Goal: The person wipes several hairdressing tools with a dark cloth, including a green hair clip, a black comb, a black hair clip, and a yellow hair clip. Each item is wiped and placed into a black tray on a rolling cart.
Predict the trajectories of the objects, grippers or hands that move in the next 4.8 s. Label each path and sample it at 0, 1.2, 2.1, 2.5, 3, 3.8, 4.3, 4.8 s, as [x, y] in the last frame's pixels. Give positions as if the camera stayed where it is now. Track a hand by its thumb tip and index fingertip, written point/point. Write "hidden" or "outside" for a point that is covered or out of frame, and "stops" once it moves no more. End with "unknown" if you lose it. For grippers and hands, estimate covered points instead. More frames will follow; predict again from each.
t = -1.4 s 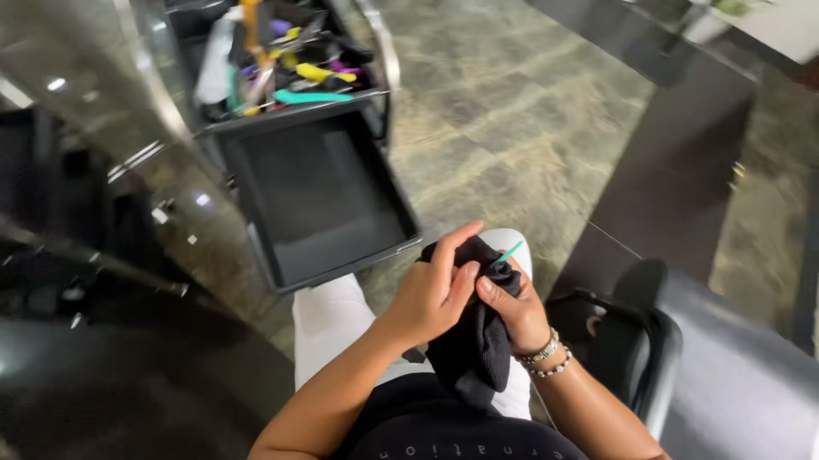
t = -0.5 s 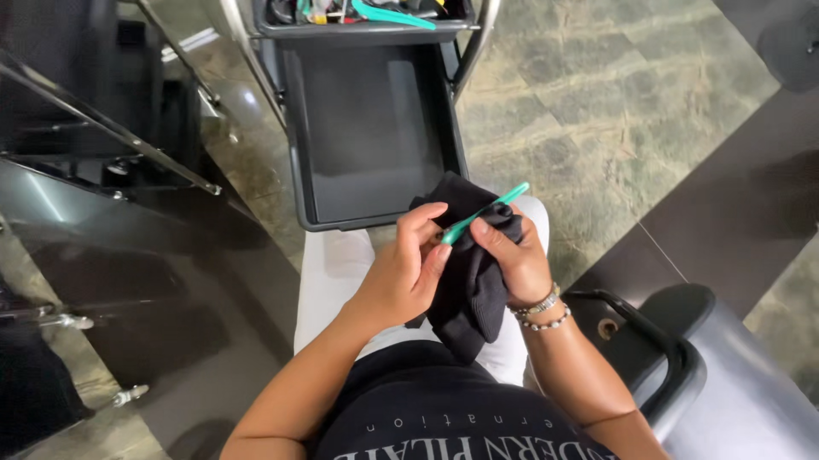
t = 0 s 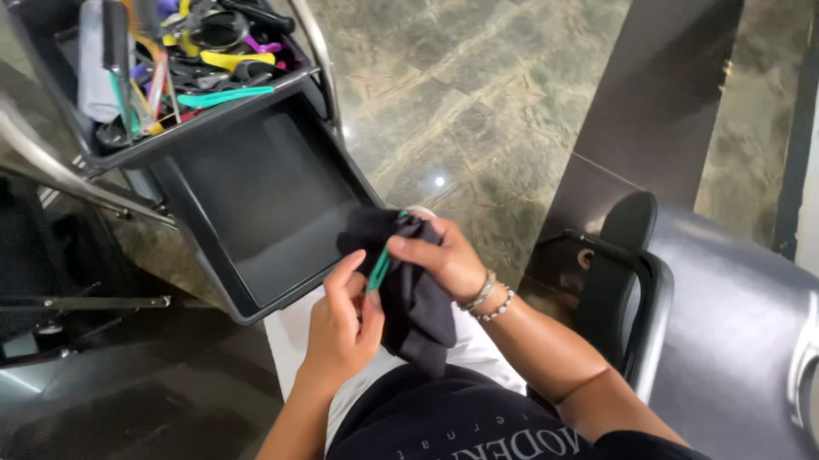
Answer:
dark cloth: [409, 287] [414, 233] [386, 261] [383, 258] [387, 260] [432, 229] [402, 253] [420, 228]
green hair clip: [383, 259] [352, 232] [385, 260] [385, 258] [396, 260] [401, 268] [405, 273] [409, 270]
left hand: [370, 297]/[358, 255] [340, 274]/[343, 242] [354, 278]/[361, 273] [370, 281]/[378, 308] [373, 285]/[370, 304] [369, 284]/[364, 298] [372, 286]/[364, 308] [376, 288]/[381, 307]
right hand: [392, 242]/[400, 244] [434, 226]/[438, 220] [385, 270]/[374, 233] [389, 277]/[380, 252] [392, 276]/[374, 253] [440, 233]/[438, 195] [409, 279]/[391, 259] [432, 254]/[414, 236]

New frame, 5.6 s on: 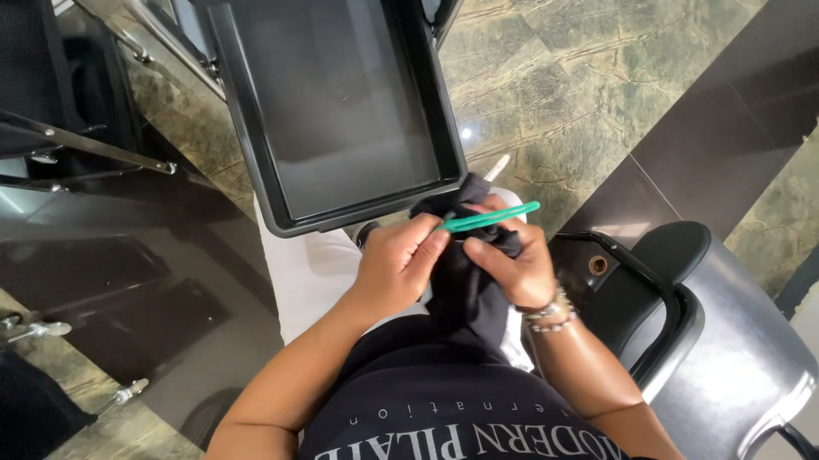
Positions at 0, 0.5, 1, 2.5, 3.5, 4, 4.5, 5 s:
dark cloth: [468, 271] [481, 273] [456, 223] [498, 208] [456, 213] [474, 217] [438, 212] [420, 249]
green hair clip: [486, 218] [485, 225] [458, 199] [459, 194] [431, 214] [442, 194] [426, 206] [426, 185]
left hand: [441, 230]/[444, 246] [447, 237]/[435, 246] [437, 229]/[429, 239] [431, 220]/[445, 188] [421, 212]/[439, 217] [419, 206]/[439, 189] [408, 202]/[431, 194] [399, 194]/[427, 176]
right hand: [467, 246]/[467, 206] [500, 234]/[504, 213] [455, 233]/[454, 202] [490, 220]/[516, 184] [453, 233]/[447, 204] [472, 211]/[486, 166] [436, 248]/[429, 194] [418, 274]/[406, 230]

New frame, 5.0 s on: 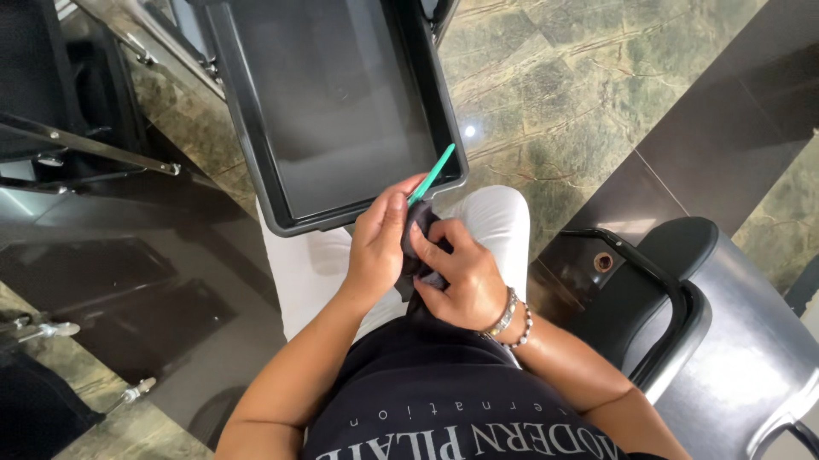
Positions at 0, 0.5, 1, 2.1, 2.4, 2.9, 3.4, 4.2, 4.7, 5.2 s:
dark cloth: [420, 249] [433, 233] [429, 240] [459, 231] [454, 229] [444, 225] [419, 245] [443, 243] [438, 252] [430, 251]
green hair clip: [425, 185] [437, 190] [438, 193] [425, 209] [422, 220] [413, 224] [411, 205] [389, 192] [403, 206] [415, 213]
left hand: [397, 195]/[425, 176] [407, 204]/[430, 192] [407, 196]/[433, 178] [422, 233]/[422, 187] [407, 211]/[444, 205] [367, 201]/[438, 208] [400, 195]/[430, 221] [398, 192]/[406, 221] [390, 192]/[408, 241] [407, 196]/[412, 253]
right hand: [418, 275]/[405, 231] [434, 259]/[423, 211] [427, 268]/[411, 221] [457, 227]/[448, 190] [448, 232]/[440, 189] [439, 243]/[431, 199] [417, 273]/[399, 240] [450, 254]/[447, 209] [441, 260]/[433, 223] [427, 261]/[415, 219]

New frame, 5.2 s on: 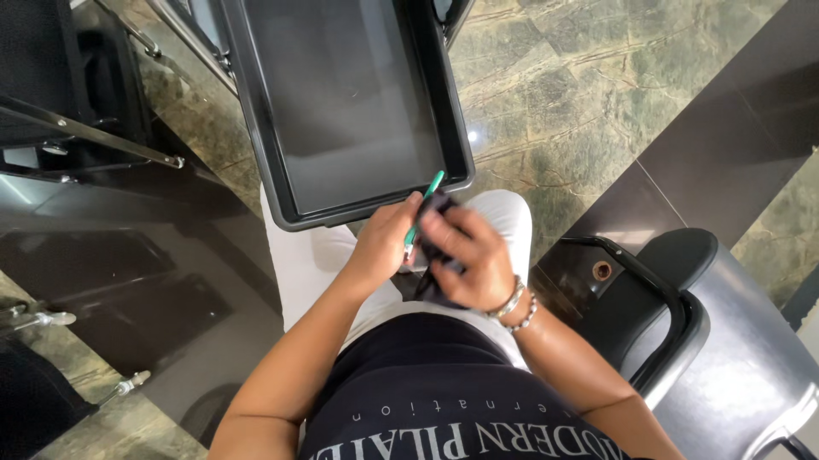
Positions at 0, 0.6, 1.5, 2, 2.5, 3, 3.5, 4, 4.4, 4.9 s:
dark cloth: [436, 249] [444, 264] [415, 251] [447, 245] [441, 236] [455, 214] [467, 201] [440, 221] [429, 227] [462, 259]
green hair clip: [422, 211] [421, 202] [410, 197] [409, 196] [420, 186] [400, 184] [413, 195] [416, 180] [428, 186] [455, 218]
left hand: [416, 193]/[418, 250] [422, 198]/[428, 212] [393, 181]/[404, 220] [401, 175]/[413, 221] [428, 203]/[429, 209] [414, 183]/[416, 190] [441, 202]/[437, 203] [425, 197]/[424, 220] [410, 193]/[418, 223] [456, 232]/[435, 242]
right hand: [432, 259]/[423, 217] [436, 253]/[427, 212] [418, 276]/[403, 241] [448, 243]/[442, 204] [427, 230]/[432, 212] [439, 232]/[446, 212] [454, 235]/[453, 230] [424, 247]/[431, 222] [423, 263]/[421, 231] [456, 197]/[457, 200]

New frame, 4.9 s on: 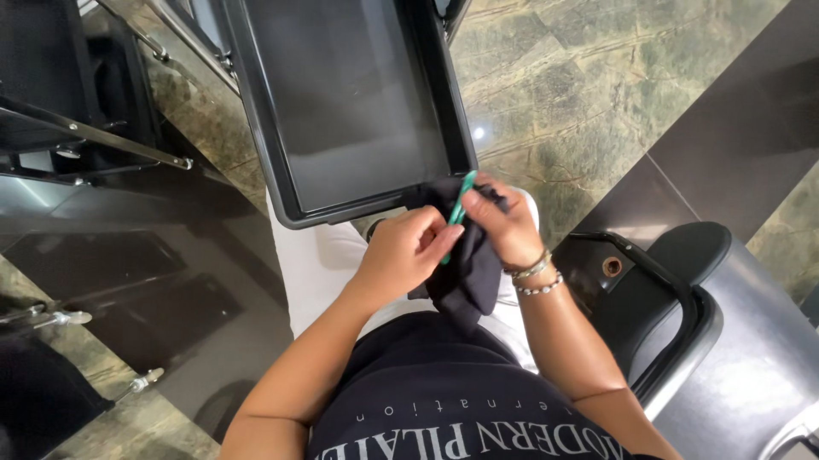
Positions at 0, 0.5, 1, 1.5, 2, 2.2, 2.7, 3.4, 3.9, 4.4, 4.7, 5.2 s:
dark cloth: [466, 256] [481, 212] [469, 222] [455, 260] [454, 243] [482, 230] [457, 271] [485, 261] [534, 195] [470, 241] [478, 230] [473, 220]
green hair clip: [458, 215] [460, 188] [468, 213] [463, 201] [461, 201] [462, 210] [469, 220] [456, 203] [430, 180] [456, 232] [456, 230] [436, 206]
left hand: [458, 229]/[438, 239] [437, 215]/[437, 223] [436, 231]/[428, 248] [438, 228]/[433, 237] [435, 233]/[424, 245] [435, 239]/[428, 247] [443, 222]/[427, 231] [433, 216]/[418, 221] [411, 206]/[398, 204] [450, 242]/[436, 236] [453, 238]/[436, 231] [432, 213]/[425, 197]
right hand: [459, 193]/[460, 196] [510, 170]/[510, 156] [467, 205]/[465, 169] [437, 238]/[435, 207] [447, 238]/[441, 197] [483, 200]/[485, 162] [447, 260]/[452, 223] [507, 223]/[489, 171] [533, 197]/[566, 154] [462, 226]/[463, 207] [479, 214]/[475, 201] [475, 196]/[470, 179]

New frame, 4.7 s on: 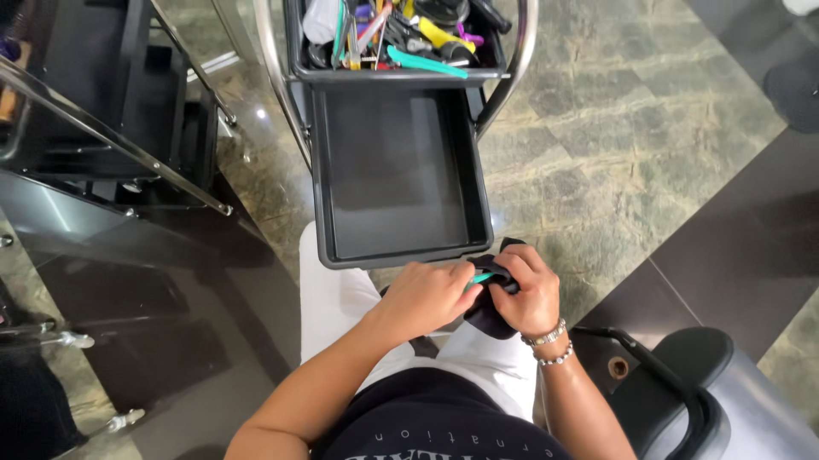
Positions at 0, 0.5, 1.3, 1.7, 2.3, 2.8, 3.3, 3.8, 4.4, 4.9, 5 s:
dark cloth: [494, 291] [490, 281] [498, 260] [492, 255] [454, 141] [460, 251] [437, 286] [479, 275] [445, 290] [463, 280] [462, 272]
green hair clip: [480, 277] [466, 255] [407, 226] [409, 232] [412, 244] stops
green hair clip: [426, 64] [426, 64] [426, 64] [426, 64] [422, 64] [432, 178] [447, 238] [456, 247] [450, 226] [454, 243] [450, 248]
left hand: [473, 291]/[459, 284] [457, 268]/[452, 254] [405, 229]/[396, 225] [418, 239]/[408, 226] [408, 73]/[413, 54] [415, 176]/[428, 162] [431, 239]/[448, 229] [437, 247]/[457, 237] [427, 233]/[447, 218] [436, 248]/[453, 240] [436, 250]/[454, 243]
right hand: [495, 278]/[493, 264] [493, 261]/[491, 245] [436, 237]/[429, 221] [426, 238]/[422, 221] [441, 96]/[442, 59] [478, 234]/[487, 197] [429, 287]/[429, 267] [490, 231]/[495, 217] [444, 320]/[438, 284] [474, 287]/[464, 239] [468, 290]/[462, 239]

